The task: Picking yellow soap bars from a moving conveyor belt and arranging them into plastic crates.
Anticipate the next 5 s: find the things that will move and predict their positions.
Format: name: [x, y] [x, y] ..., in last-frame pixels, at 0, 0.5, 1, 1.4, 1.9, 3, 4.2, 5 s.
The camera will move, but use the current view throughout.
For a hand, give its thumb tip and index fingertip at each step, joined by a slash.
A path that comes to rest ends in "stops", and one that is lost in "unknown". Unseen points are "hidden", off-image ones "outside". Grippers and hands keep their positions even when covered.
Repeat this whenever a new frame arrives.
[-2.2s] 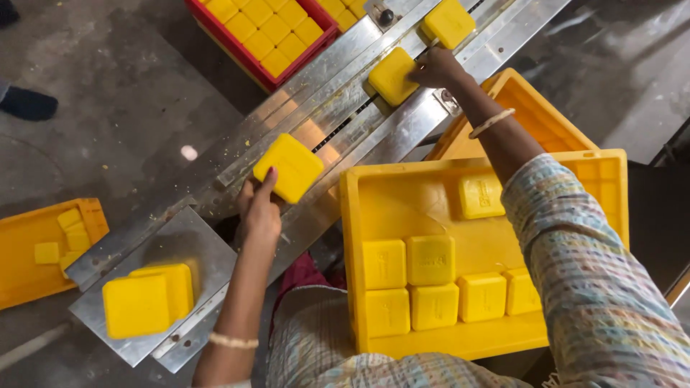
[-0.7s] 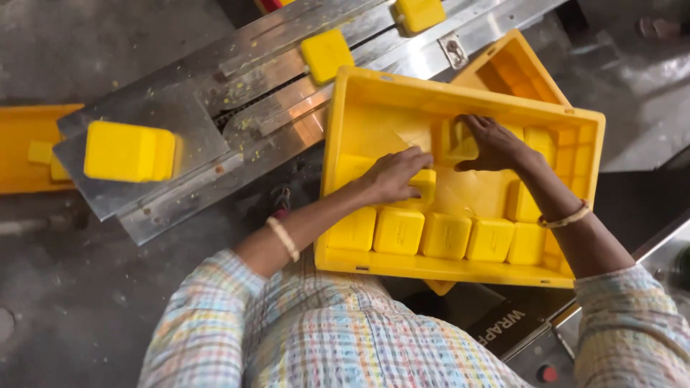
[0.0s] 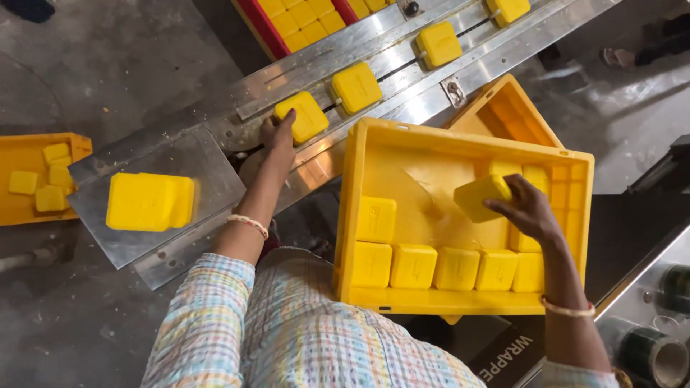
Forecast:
yellow plastic crate: [466, 219] [468, 215] [467, 221] [463, 218] [456, 218] [415, 191] [460, 227] [460, 227]
yellow soap bar: [482, 198] [475, 201] [297, 123] [278, 135] [279, 141] [306, 118] stops
yellow soap bar: [138, 202] [138, 202] [138, 202] [138, 202] [138, 202] outside hidden hidden
left hand: [294, 109]/[286, 110] [359, 204]/[338, 176] [369, 267]/[349, 212] [367, 271]/[347, 216] [359, 277]/[353, 228] outside unknown
right hand: [488, 204]/[499, 184] [481, 198]/[485, 183] [291, 117]/[293, 95] [265, 130]/[270, 108] [278, 142]/[281, 117] [433, 217]/[435, 206] [469, 260]/[470, 254] [474, 185]/[514, 168]

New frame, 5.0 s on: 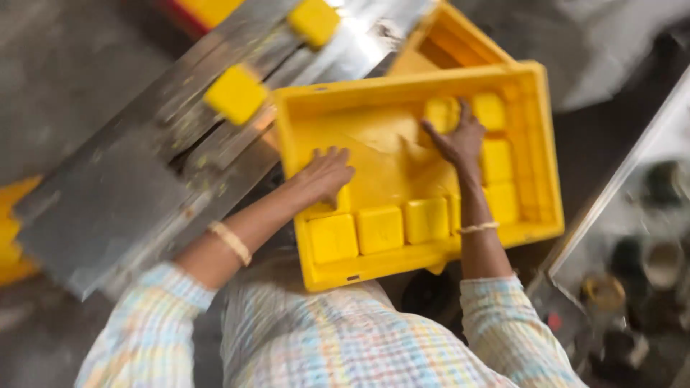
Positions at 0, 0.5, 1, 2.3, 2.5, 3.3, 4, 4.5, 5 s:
yellow soap bar: [329, 194] [329, 204] [248, 204] [203, 212] [194, 192] [176, 133] [185, 125] stops
yellow soap bar: [442, 113] [469, 145] [259, 53] [269, 35] stops
yellow soap bar: [496, 161] [496, 161] [496, 161] [496, 161] [496, 161] [496, 161] [496, 161] [489, 163] [482, 157]
left hand: [328, 203]/[343, 176] [331, 209]/[345, 188] [262, 203]/[248, 180] [208, 213]/[212, 199] [202, 198]/[208, 187] [39, 257]/[47, 242] [148, 199]/[158, 180] [427, 236]/[434, 200] [425, 218]/[418, 196]
right hand: [423, 126]/[460, 97] [502, 138]/[449, 125] [225, 64]/[213, 3] [230, 210]/[236, 193] [227, 195]/[232, 176] [199, 126]/[208, 120] [249, 144]/[243, 131] [476, 148]/[510, 143] [479, 146]/[507, 129]

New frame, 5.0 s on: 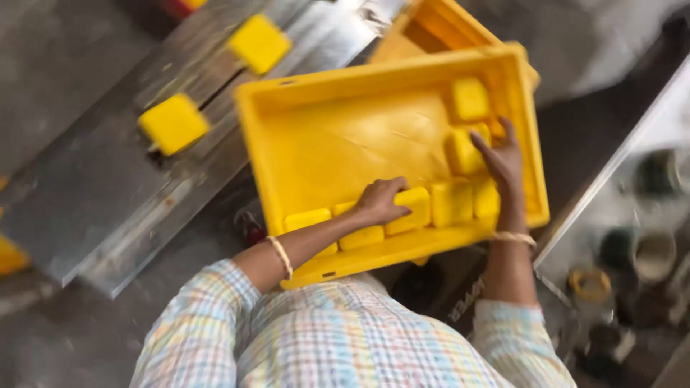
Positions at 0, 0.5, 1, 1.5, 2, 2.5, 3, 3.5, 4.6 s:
yellow soap bar: [408, 209] [284, 188] [115, 231] [14, 269] [58, 243] [182, 228] [192, 172] [167, 111] [154, 136]
yellow soap bar: [470, 149] [459, 158] [86, 152] [96, 148] [54, 144] outside stops
left hand: [410, 210]/[404, 188] [257, 198]/[258, 181] [92, 248]/[95, 239] outside [41, 255]/[44, 246] [174, 231]/[176, 216] [149, 226]/[164, 210] [120, 298]/[143, 296] [120, 336]/[128, 330]
right hand: [466, 137]/[496, 119] [450, 147]/[456, 118] [177, 103]/[146, 103] [146, 149]/[153, 101] [148, 149]/[145, 100] [189, 225]/[188, 219] [205, 172]/[204, 169] [185, 107]/[190, 94] [167, 122]/[184, 111]

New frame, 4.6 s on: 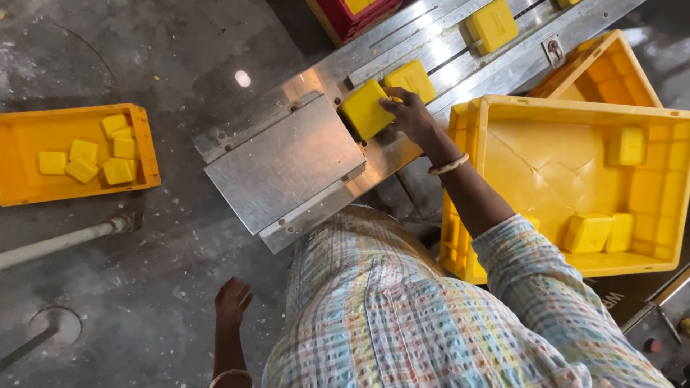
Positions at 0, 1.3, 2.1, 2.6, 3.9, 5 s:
yellow soap bar: [368, 109] [424, 103] stops
yellow soap bar: [631, 145] hidden [638, 136] [621, 141] [371, 101] [381, 102]
yellow soap bar: [589, 233] hidden [594, 225] [515, 192] [216, 235] [429, 182]
left hand: [234, 279]/[235, 276] [658, 250]/[642, 254] [594, 232]/[599, 206] [517, 201]/[505, 176] [203, 255]/[200, 239] [364, 193]/[367, 179]
right hand: [383, 99]/[384, 90] outside [619, 135]/[657, 129] [618, 147]/[631, 136] [365, 126]/[379, 78] [424, 198]/[426, 153]

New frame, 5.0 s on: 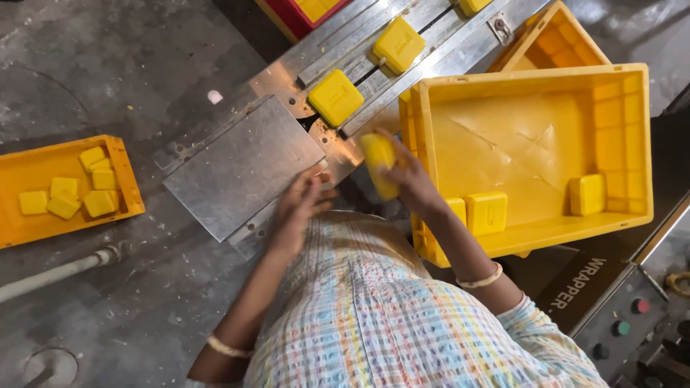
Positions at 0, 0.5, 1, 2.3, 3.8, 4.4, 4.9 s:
yellow soap bar: [379, 165] [389, 93] [341, 85] [348, 99] stops
yellow soap bar: [588, 195] [588, 195] [588, 195] [588, 195] [591, 143] [360, 97] [335, 107]
yellow soap bar: [487, 212] [487, 212] [487, 212] [487, 212] [429, 192] [231, 251] [195, 245]
left hand: [316, 183]/[322, 170] [151, 299]/[157, 298] [249, 288]/[250, 289] [264, 273]/[255, 266] [410, 181]/[409, 171] [201, 266]/[210, 247] [161, 264]/[167, 245]
right hand: [373, 180]/[372, 136] [423, 75]/[373, 79] [358, 66]/[331, 74] [380, 125]/[406, 83] [638, 135]/[575, 125] [379, 68]/[342, 84] [327, 111]/[328, 78]

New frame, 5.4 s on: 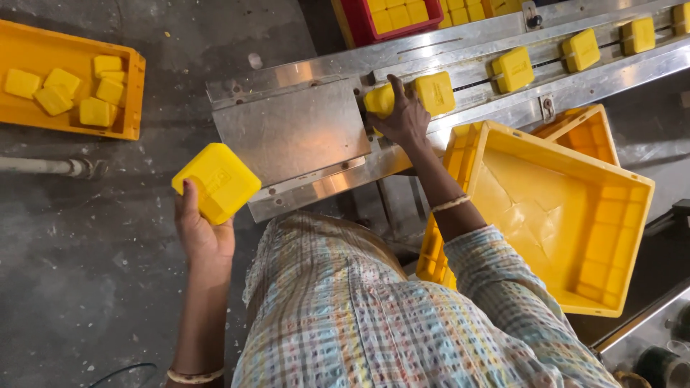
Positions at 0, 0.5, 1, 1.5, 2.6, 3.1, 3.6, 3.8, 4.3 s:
yellow soap bar: [382, 100] [408, 106] stops
yellow soap bar: [217, 183] [344, 192] [428, 197] [437, 219] [467, 259] [258, 201] [242, 206] [285, 189] [388, 212]
yellow soap bar: [465, 251] [465, 251] [465, 251] [469, 259] [482, 203] [418, 98] [397, 100] [407, 104] [433, 113]
left hand: [184, 185]/[187, 171] [327, 182]/[323, 171] [419, 180]/[419, 172] [425, 205]/[422, 196] [451, 239]/[457, 230] [227, 198]/[238, 176] [209, 206]/[221, 184] [260, 188]/[266, 174] [373, 203]/[373, 186]
right hand: [369, 119]/[390, 75] [386, 194]/[402, 145] [497, 255]/[512, 233] [462, 263]/[464, 237] [460, 237]/[491, 169] [409, 102]/[424, 78] [379, 117]/[408, 80] [383, 123]/[417, 81] [383, 243]/[393, 182]

